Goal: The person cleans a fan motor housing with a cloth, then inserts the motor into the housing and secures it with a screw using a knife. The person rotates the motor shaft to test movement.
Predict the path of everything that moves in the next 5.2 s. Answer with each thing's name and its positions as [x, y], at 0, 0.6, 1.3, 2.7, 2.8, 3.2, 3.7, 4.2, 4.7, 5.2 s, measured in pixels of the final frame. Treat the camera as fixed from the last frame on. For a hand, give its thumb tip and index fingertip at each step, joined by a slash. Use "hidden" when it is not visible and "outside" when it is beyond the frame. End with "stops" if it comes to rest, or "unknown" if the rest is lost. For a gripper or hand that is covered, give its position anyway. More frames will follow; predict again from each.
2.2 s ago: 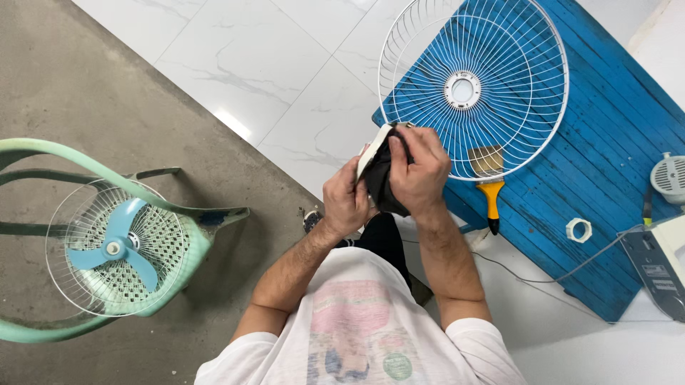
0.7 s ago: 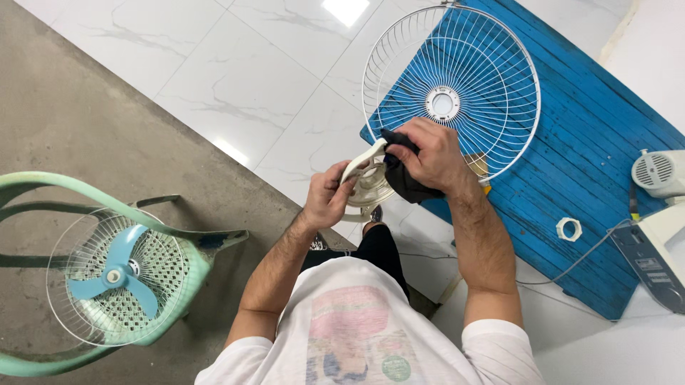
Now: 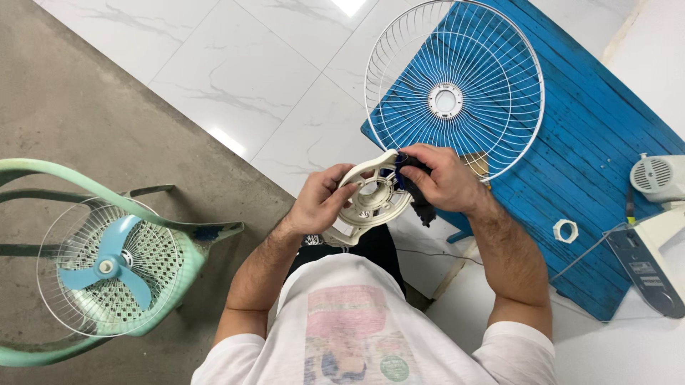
cream plastic motor cover with handle: [370, 197] [364, 200] [379, 197] [367, 178] [368, 178] [365, 173] [366, 166] [402, 180] [376, 172] [368, 169]
blue and black cloth: [415, 187] [412, 193] [389, 125] [399, 114] [404, 117] [382, 123] [398, 122] [453, 155] [414, 145] [421, 137]
left hand: [355, 184]/[367, 173] [352, 184]/[361, 176] [355, 183]/[367, 171] [356, 180]/[361, 161] [358, 180]/[364, 163] [348, 178]/[354, 157] [347, 169]/[354, 155] [369, 201]/[372, 193] [355, 189]/[363, 176] [342, 181]/[351, 168]
right hand: [401, 171]/[394, 157] [395, 177]/[388, 169] [419, 159]/[404, 148] [388, 158]/[393, 147] [387, 154]/[393, 145] [385, 144]/[386, 140] [396, 141]/[394, 135] [439, 177]/[448, 172] [400, 159]/[402, 152] [397, 149]/[399, 144]

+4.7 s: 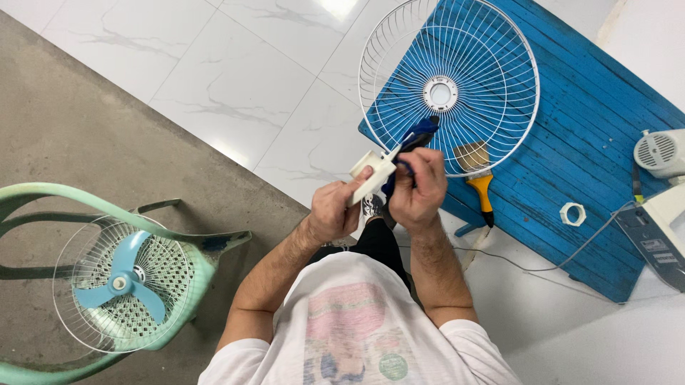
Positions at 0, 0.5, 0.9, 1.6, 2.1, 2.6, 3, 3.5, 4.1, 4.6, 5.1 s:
cream plastic motor cover with handle: [376, 174] [366, 175] [368, 179] [379, 159] [359, 170] [357, 138] [338, 133] [347, 135] [328, 104] [336, 122] [331, 125]
blue and black cloth: [412, 144] [418, 136] [421, 132] [485, 139] [394, 158] [438, 133] [375, 156] [407, 120] [430, 131] [376, 145] [381, 138]
left hand: [356, 193]/[362, 180] [342, 185]/[350, 172] [353, 182]/[358, 167] [352, 162]/[354, 144] [351, 160]/[359, 147] [336, 146]/[335, 129] [340, 158]/[339, 141] [330, 140]/[334, 129] [303, 112]/[311, 106] [326, 134]/[317, 122] [343, 143]/[322, 139]
right hand: [398, 160]/[400, 152] [395, 150]/[396, 144] [392, 155]/[394, 148] [540, 150]/[528, 140] [382, 143]/[388, 123] [444, 116]/[438, 105] [356, 137]/[378, 121] [385, 172]/[395, 133] [486, 126]/[454, 105] [386, 125]/[380, 122] [380, 147]/[367, 133]

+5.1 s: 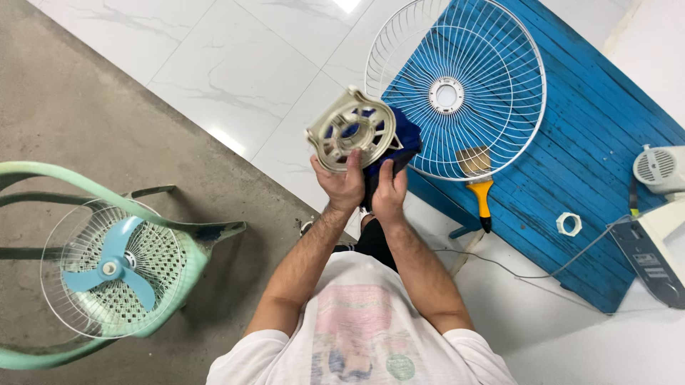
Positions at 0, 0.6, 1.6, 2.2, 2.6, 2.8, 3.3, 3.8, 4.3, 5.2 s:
cream plastic motor cover with handle: [352, 133] [450, 171] [675, 335] outside outside stops
blue and black cloth: [394, 148] [440, 182] outside stops
cream fan body with motor and base: [660, 220] [660, 220] [660, 220] [660, 220] [660, 220] [660, 220] [660, 220] [660, 220] [660, 220] outside
left hand: [357, 151]/[336, 145] [385, 162]/[362, 140] [491, 248]/[488, 235] [495, 248]/[493, 228] [496, 241]/[488, 237] [501, 250]/[504, 240] [512, 256]/[507, 245] [520, 269]/[510, 255] [507, 264]/[498, 250] [460, 244]/[443, 235]
right hand: [393, 157]/[381, 142] [482, 182]/[461, 161] [551, 283]/[532, 256] [554, 251]/[545, 244] [548, 246]/[557, 252] [563, 268]/[564, 271] [582, 271]/[610, 276] [610, 233]/[613, 234] [607, 231]/[607, 238] [637, 299]/[635, 300]

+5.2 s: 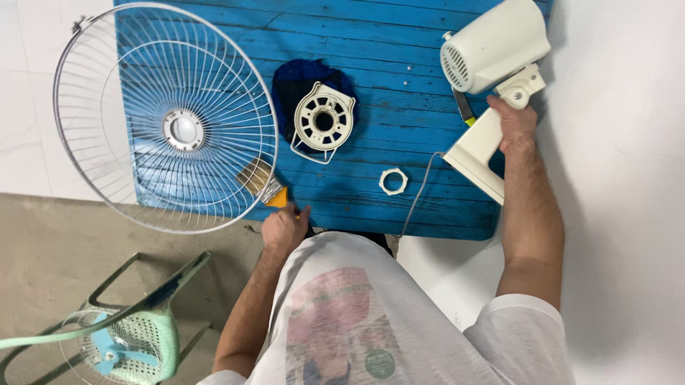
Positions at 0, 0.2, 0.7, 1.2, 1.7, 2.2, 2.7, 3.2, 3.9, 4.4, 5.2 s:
cream plastic motor cover with handle: [323, 121] [323, 121] [323, 121] [323, 121] [323, 121] [323, 121] [323, 121] [323, 121] [323, 121] [323, 121] [351, 89]
cream fan body with motor and base: [497, 118] [493, 118] [490, 157] [389, 198] [382, 202] [382, 189] [371, 183] [393, 189] [387, 189] [378, 186] [393, 176]
paintbrush with yellow handle: [273, 194] [276, 194] [285, 177] [251, 168] stops
left hand: [309, 211]/[296, 216] [305, 219]/[282, 221] [331, 196]/[309, 182] [335, 206]/[317, 123] [327, 212]/[298, 151] [325, 197]/[313, 153] [314, 190]/[304, 148] [338, 199]/[324, 140] [340, 194]/[322, 164] [329, 193]/[309, 164] [345, 194]/[320, 163]
right hand: [490, 97]/[497, 94] [488, 99]/[497, 95] [481, 142]/[506, 130] [368, 197]/[394, 182] [367, 197]/[385, 186] [363, 193]/[384, 173] [352, 184]/[373, 166] [375, 186]/[398, 170] [378, 201]/[397, 201] [362, 196]/[364, 197] [363, 96]/[380, 99]

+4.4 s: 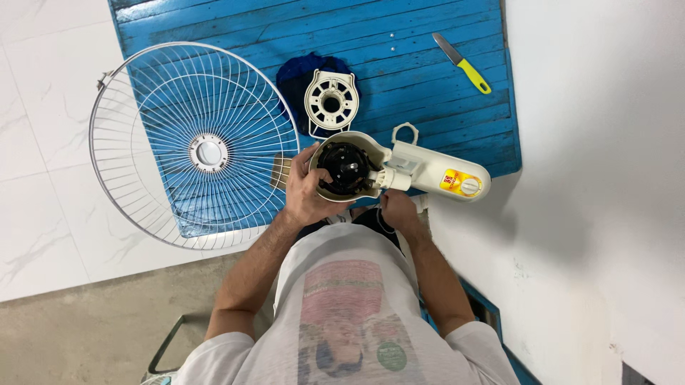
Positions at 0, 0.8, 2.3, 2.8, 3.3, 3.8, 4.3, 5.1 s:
cream plastic motor cover with handle: [331, 103] [352, 95] [391, 159] [403, 152] [492, 147] [405, 170] [388, 153] [404, 151]
cream fan body with motor and base: [399, 175] [410, 165] [426, 167] [432, 168] [417, 163] [431, 169] [429, 173] [442, 172]
left hand: [353, 197]/[329, 172] [368, 195]/[339, 169] [387, 192]/[342, 144] [386, 188]/[349, 139] [388, 188]/[352, 138] [389, 190]/[360, 130] [386, 185]/[358, 128] [386, 193]/[370, 134]
right hand: [380, 198]/[383, 199] [360, 105]/[375, 105] [404, 216]/[405, 198] [429, 150]/[428, 130] [504, 83]/[495, 80] [379, 143]/[357, 143] [381, 169]/[367, 113] [388, 209]/[416, 124]

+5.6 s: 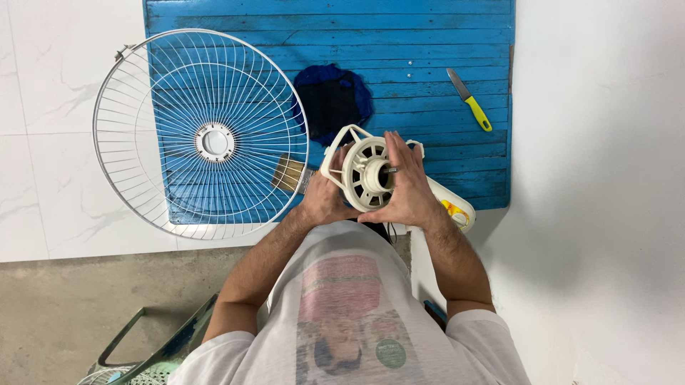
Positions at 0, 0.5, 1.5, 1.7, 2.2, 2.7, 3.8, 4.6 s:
cream plastic motor cover with handle: [371, 173] [382, 174] [340, 180] [335, 178] [334, 180] [333, 182] [332, 187] [344, 174]
cream fan body with motor and base: [423, 197] [424, 199] [410, 205] [410, 202] stops
left hand: [367, 212]/[353, 148] [371, 212]/[355, 143] [320, 169]/[309, 140] [316, 171]/[305, 143] [307, 175]/[305, 158] [319, 154]/[315, 148] [324, 159]/[322, 154] [322, 171]/[313, 152]
right hand: [359, 222]/[388, 135] [369, 223]/[403, 134] [362, 208]/[373, 183] [369, 199]/[376, 186] [378, 195]/[380, 184] [380, 200]/[377, 188] [368, 204]/[380, 177] [379, 199]/[378, 172]

